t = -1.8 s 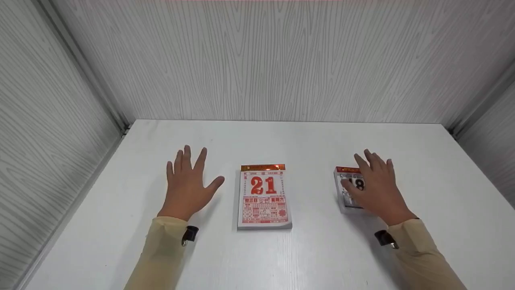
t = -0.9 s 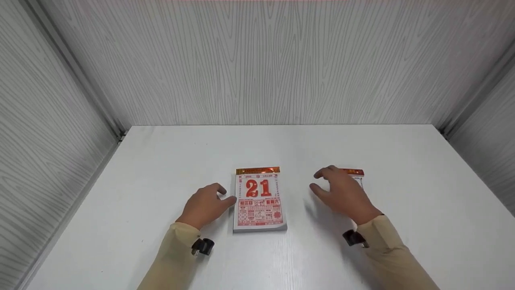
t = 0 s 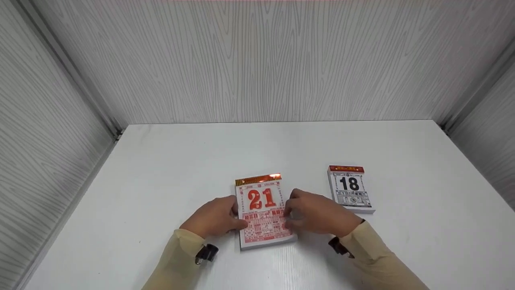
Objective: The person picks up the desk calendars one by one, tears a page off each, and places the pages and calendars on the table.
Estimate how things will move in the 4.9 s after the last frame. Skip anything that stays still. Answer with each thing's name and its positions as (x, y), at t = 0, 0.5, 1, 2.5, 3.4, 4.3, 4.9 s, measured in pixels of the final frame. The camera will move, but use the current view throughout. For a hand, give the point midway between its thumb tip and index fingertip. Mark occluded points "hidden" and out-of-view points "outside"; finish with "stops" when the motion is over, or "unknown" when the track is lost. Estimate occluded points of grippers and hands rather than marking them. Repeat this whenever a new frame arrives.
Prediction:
large red-print tear-off calendar: (263, 211) (265, 212) (265, 211) (274, 222) (286, 221) (286, 225) (284, 227)
left hand: (240, 216) (238, 198) (239, 199) (251, 199) (262, 193) stops
right hand: (282, 218) (282, 196) (281, 200) (292, 211) (299, 200) (297, 198) (294, 186)

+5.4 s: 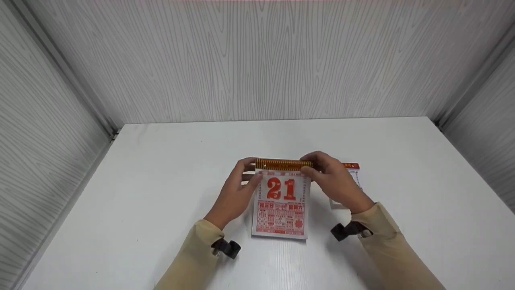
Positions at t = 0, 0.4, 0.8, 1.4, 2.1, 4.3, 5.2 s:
large red-print tear-off calendar: (282, 199) (283, 191) (282, 192) (283, 191) (286, 192) (275, 186) (272, 180)
left hand: (258, 164) (264, 170) (264, 172) (266, 170) (267, 164) (252, 158) (245, 154)
right hand: (297, 163) (302, 155) (298, 156) (301, 153) (301, 151) unknown

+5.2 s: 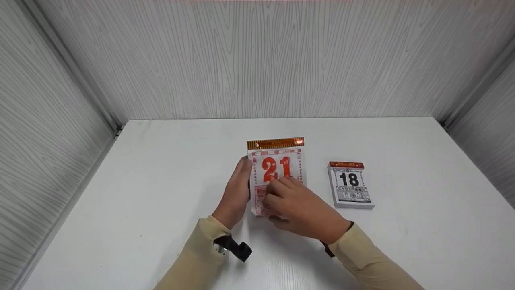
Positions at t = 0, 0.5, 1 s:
right hand: (265, 208) (266, 203) (273, 181)

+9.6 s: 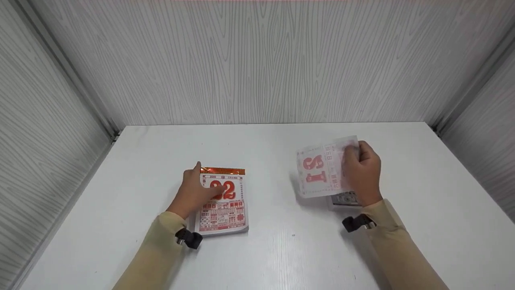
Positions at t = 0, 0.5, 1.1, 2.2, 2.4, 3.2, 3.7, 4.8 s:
calendar page with red 21: (327, 168) (325, 169) (318, 173) (311, 180) (307, 187) (279, 192) (277, 196) (266, 203)
left hand: (208, 169) (211, 176) (231, 180) (230, 188) stops
right hand: (341, 143) (337, 145) (327, 148) (322, 157) (318, 160) (274, 193) (273, 193) (260, 203)

